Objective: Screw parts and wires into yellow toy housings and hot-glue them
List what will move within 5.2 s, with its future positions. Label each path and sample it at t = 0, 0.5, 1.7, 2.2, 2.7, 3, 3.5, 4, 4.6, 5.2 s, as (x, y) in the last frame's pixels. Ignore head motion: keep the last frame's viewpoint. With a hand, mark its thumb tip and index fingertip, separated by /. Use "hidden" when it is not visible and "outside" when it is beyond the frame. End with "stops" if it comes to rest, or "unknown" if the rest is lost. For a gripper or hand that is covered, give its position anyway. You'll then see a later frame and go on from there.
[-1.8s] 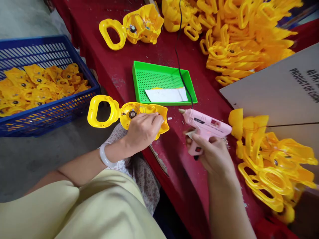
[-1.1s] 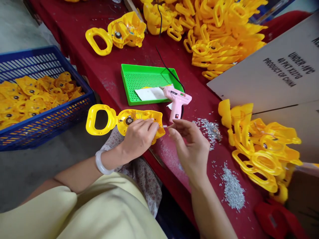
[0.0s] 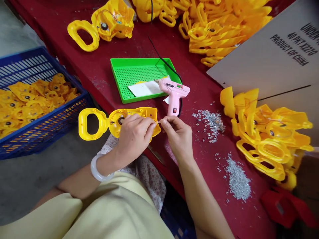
yellow toy housing with loop handle: (121, 121) (120, 122) (118, 120) (119, 119) (119, 116) (119, 116) (119, 117) (124, 115) (119, 111) (138, 127)
left hand: (155, 124)/(153, 127) (152, 122)/(149, 126) (150, 122)/(148, 128) (152, 127)/(152, 128) (153, 129)/(153, 128) (152, 126)/(153, 127) (143, 114)/(144, 114) (121, 128)/(117, 102) (96, 116)/(92, 89) (122, 129)/(127, 114)
right hand: (162, 120)/(161, 122) (160, 121)/(160, 124) (158, 123)/(159, 126) (158, 123)/(158, 124) (159, 122)/(154, 119) (157, 122)/(154, 119) (157, 122)/(155, 119) (158, 121)/(155, 120) (168, 122)/(163, 122) (145, 126)/(144, 119)

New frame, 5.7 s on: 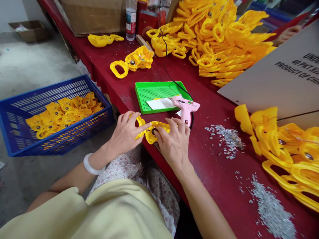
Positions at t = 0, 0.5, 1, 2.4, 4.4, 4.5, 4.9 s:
yellow toy housing with loop handle: (154, 132) (154, 132) (154, 133) (154, 132) (133, 54) (134, 53) (138, 53)
left hand: (142, 133)/(152, 124) (143, 134)/(152, 125) (143, 135)/(152, 125) (144, 131)/(152, 126) (134, 70)/(120, 52) unknown
right hand: (157, 131)/(157, 129) (161, 130)/(161, 127) (159, 131)/(158, 129) (158, 131)/(158, 130) (189, 168)/(189, 164) (189, 169)/(189, 164) (192, 169)/(189, 163)

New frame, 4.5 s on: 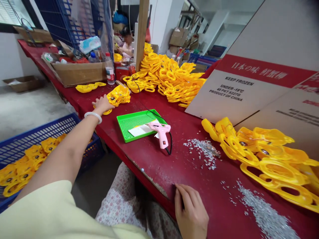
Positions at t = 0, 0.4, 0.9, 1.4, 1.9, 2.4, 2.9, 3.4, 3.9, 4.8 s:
yellow toy housing with loop handle: hidden hidden (268, 148) (271, 153) (239, 138) (192, 192) (197, 193) (208, 198) (207, 196) (196, 194)
right hand: (177, 192)/(176, 186) (180, 191)/(176, 185) (253, 146)/(258, 143) (262, 152)/(282, 158) (243, 163)/(252, 156) (206, 212)/(205, 193) (218, 213)/(216, 200) (212, 207)/(213, 197) (208, 206)/(205, 193) (198, 201)/(196, 199)

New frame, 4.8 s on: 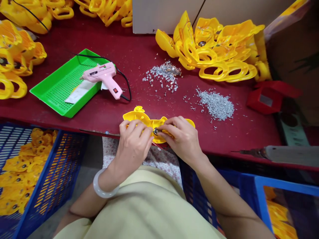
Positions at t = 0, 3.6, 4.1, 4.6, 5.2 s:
grey electric screwdriver: (289, 155) (289, 155) (289, 155) outside (241, 189)
left hand: (153, 135)/(152, 133) (151, 129)/(149, 130) (155, 92)/(156, 89) (167, 96)/(168, 98) (168, 155)/(167, 156)

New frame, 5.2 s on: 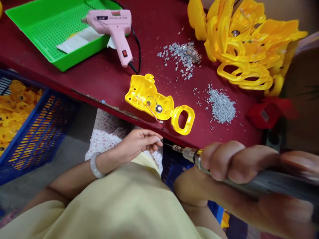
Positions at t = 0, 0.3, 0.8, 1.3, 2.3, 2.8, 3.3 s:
grey electric screwdriver: (259, 178) (255, 179) (250, 180) (248, 179) (249, 121) (249, 98) (237, 82)
small silver screw: hidden (163, 143) (163, 143) (165, 142) (160, 117) (157, 102) (154, 100)
left hand: (163, 138)/(161, 139) (164, 140)/(162, 141) (166, 141)/(164, 142) (166, 141)/(164, 141) (161, 136)/(163, 135) (165, 120)/(165, 115) (165, 121)/(162, 118)
right hand: (286, 186)/(292, 164) (260, 185)/(277, 166) (255, 190)/(270, 171) (262, 190)/(264, 170) unknown

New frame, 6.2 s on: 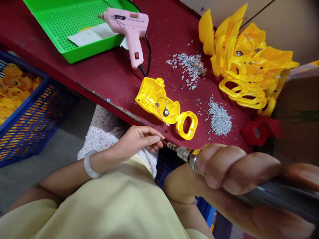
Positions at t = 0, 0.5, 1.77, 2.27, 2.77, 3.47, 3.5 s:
grey electric screwdriver: (257, 187) (281, 140) hidden (300, 184) (304, 206) stops
left hand: (162, 139)/(164, 139) (160, 116)/(181, 101) (162, 114)/(176, 100) (159, 118)/(168, 112) (160, 118)/(157, 115) (164, 92)/(161, 96) (164, 92)/(162, 95)

